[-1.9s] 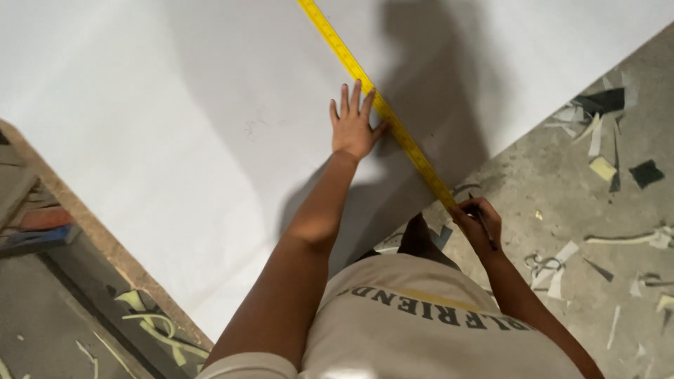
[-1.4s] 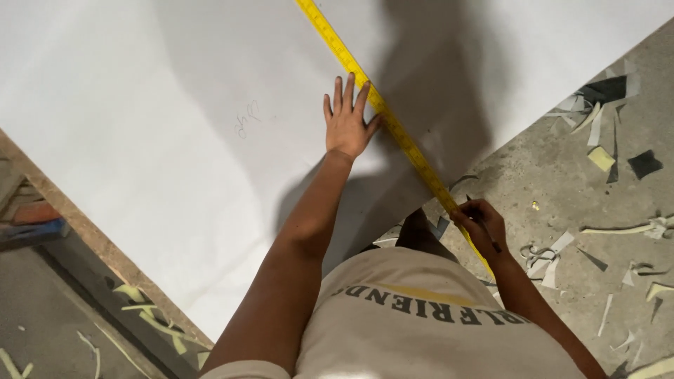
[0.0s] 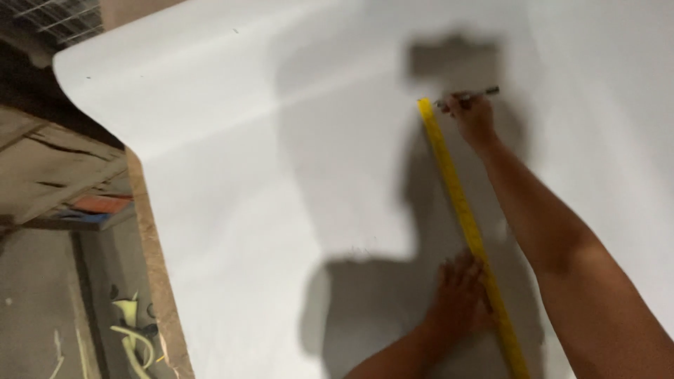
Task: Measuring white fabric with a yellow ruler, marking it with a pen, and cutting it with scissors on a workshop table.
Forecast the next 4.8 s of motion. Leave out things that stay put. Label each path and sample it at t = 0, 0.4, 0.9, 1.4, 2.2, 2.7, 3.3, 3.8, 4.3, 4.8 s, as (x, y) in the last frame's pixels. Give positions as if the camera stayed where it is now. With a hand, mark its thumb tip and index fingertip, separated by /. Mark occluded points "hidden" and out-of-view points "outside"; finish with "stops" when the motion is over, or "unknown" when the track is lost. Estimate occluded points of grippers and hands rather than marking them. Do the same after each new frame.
yellow ruler: (477, 251) (477, 245) (479, 290) (504, 293) (499, 254) (504, 262) (495, 303) (433, 307) outside (261, 370)
black pen: (470, 97) (462, 91) outside outside (531, 183) (459, 138) outside outside outside (386, 374)
left hand: (502, 321)/(484, 272) (505, 328)/(487, 273) (489, 323)/(475, 271) (511, 309)/(489, 258) (524, 301)/(503, 267) (540, 324)/(512, 275) (498, 312)/(478, 266) (480, 369)/(491, 356) outside outside
right hand: (448, 96)/(443, 107) (457, 88)/(456, 88) outside outside (545, 174)/(526, 174) (455, 139)/(451, 146) outside outside outside outside/(370, 377)

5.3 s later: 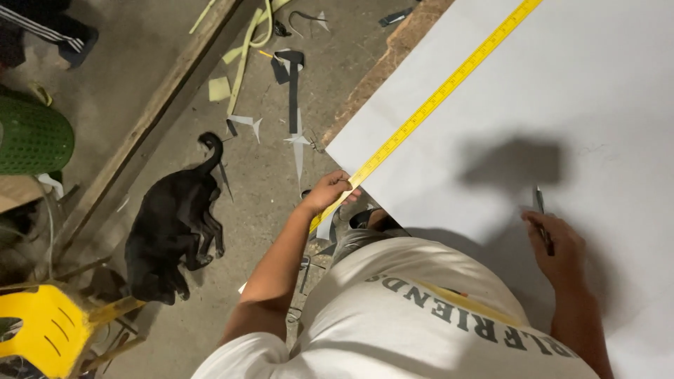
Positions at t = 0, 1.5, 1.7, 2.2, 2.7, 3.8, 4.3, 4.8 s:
yellow ruler: (419, 118) (414, 115) (473, 120) (628, 116) (660, 68) outside (673, 73) (619, 123)
black pen: (543, 223) outside outside outside outside outside outside outside
left hand: (350, 186)/(355, 185) (325, 160)/(321, 147) (426, 110)/(408, 105) (577, 46)/(571, 10) (602, 12)/outside (613, 7)/outside (602, 9)/outside (473, 160)/(476, 128)
right hand: (530, 225)/(526, 214) outside outside outside outside outside outside outside

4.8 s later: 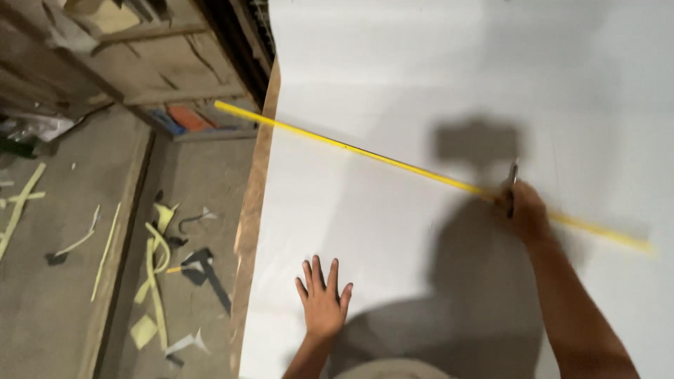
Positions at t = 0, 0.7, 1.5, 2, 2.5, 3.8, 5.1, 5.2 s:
yellow ruler: (432, 176) (484, 253) (471, 263) stops
black pen: (513, 189) (563, 318) outside outside outside outside outside outside
left hand: (352, 285)/(336, 260) (342, 264)/(326, 243) (488, 343)/(462, 317) (492, 341)/(466, 317) (522, 355)/(494, 345) (543, 355)/(515, 354) stops
right hand: (495, 197)/(509, 194) (545, 316)/(552, 309) outside outside outside outside outside outside

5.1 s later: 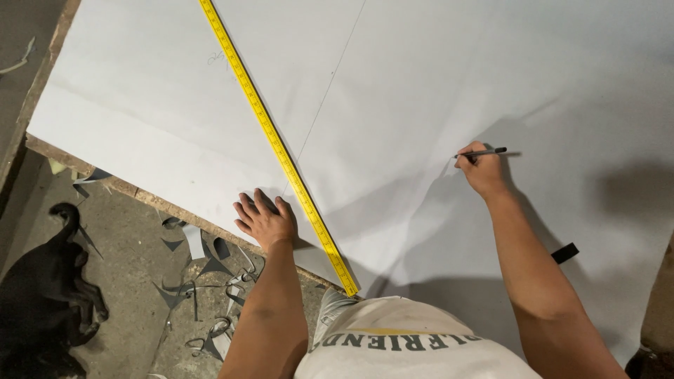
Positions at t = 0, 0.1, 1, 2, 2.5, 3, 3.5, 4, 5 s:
black pen: (481, 153) (483, 152) (485, 153) (522, 149) (482, 159) (480, 158) (519, 157) (509, 165) (506, 132)
right hand: (460, 157)/(459, 154) (464, 156)/(463, 153) (465, 161)/(465, 159) (503, 157)/(499, 158) (463, 159)/(458, 156) (462, 163)/(458, 159) (499, 159)/(495, 162) (485, 165)/(482, 168) (487, 133)/(484, 132)

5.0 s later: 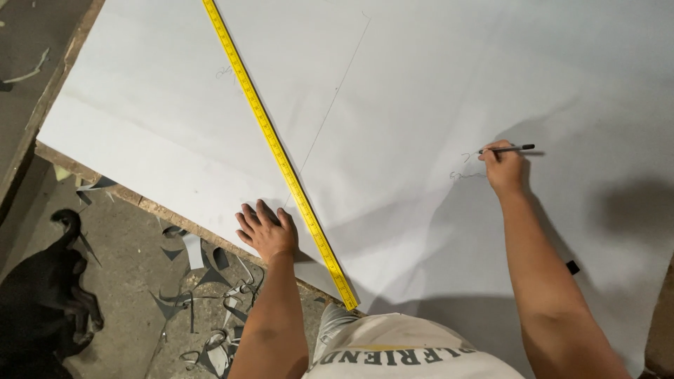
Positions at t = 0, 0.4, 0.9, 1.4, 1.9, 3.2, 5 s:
yellow ruler: (270, 135) (270, 135) (270, 135) (270, 135) (268, 116) (290, 147) (477, 312)
black pen: (508, 148) (507, 146) (526, 147) (376, 220) (397, 232) (524, 308) (579, 338)
short black strip: (571, 268) (571, 268) (571, 268) (571, 268) (571, 268) (577, 298) hidden
left hand: (281, 210)/(259, 201) (282, 210)/(259, 201) (282, 210)/(259, 201) (286, 207)/(262, 198) (287, 208)/(264, 198) (322, 170)/(302, 159) (450, 261)/(438, 262)
right hand: (489, 150)/(486, 149) (489, 150)/(486, 147) (506, 148)/(503, 149) (377, 221)/(370, 211) (382, 251)/(392, 234) (504, 300)/(518, 289) (556, 336)/(570, 310)

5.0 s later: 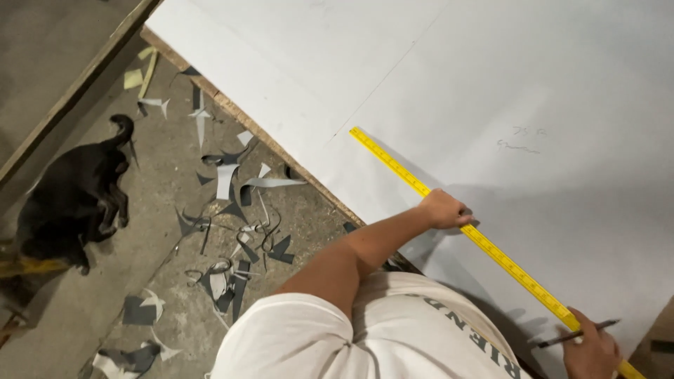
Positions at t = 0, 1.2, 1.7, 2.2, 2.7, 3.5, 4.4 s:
yellow ruler: (495, 253) (516, 276) (530, 288) (509, 293) (542, 302) (613, 154) (638, 164)
black pen: (577, 334) (597, 321) (638, 363) (616, 342) (612, 349) outside outside
left hand: (475, 219)/(462, 222) (386, 168)/(365, 146) (389, 165)/(367, 142) (389, 166)/(365, 145) (387, 170)/(365, 145) (487, 65)/(459, 46) (482, 70)/(457, 47)
right hand: (553, 327)/(574, 307) (560, 317)/(568, 300) (613, 345)/(621, 340) (601, 330)/(598, 327) (595, 340)/(602, 327) outside outside

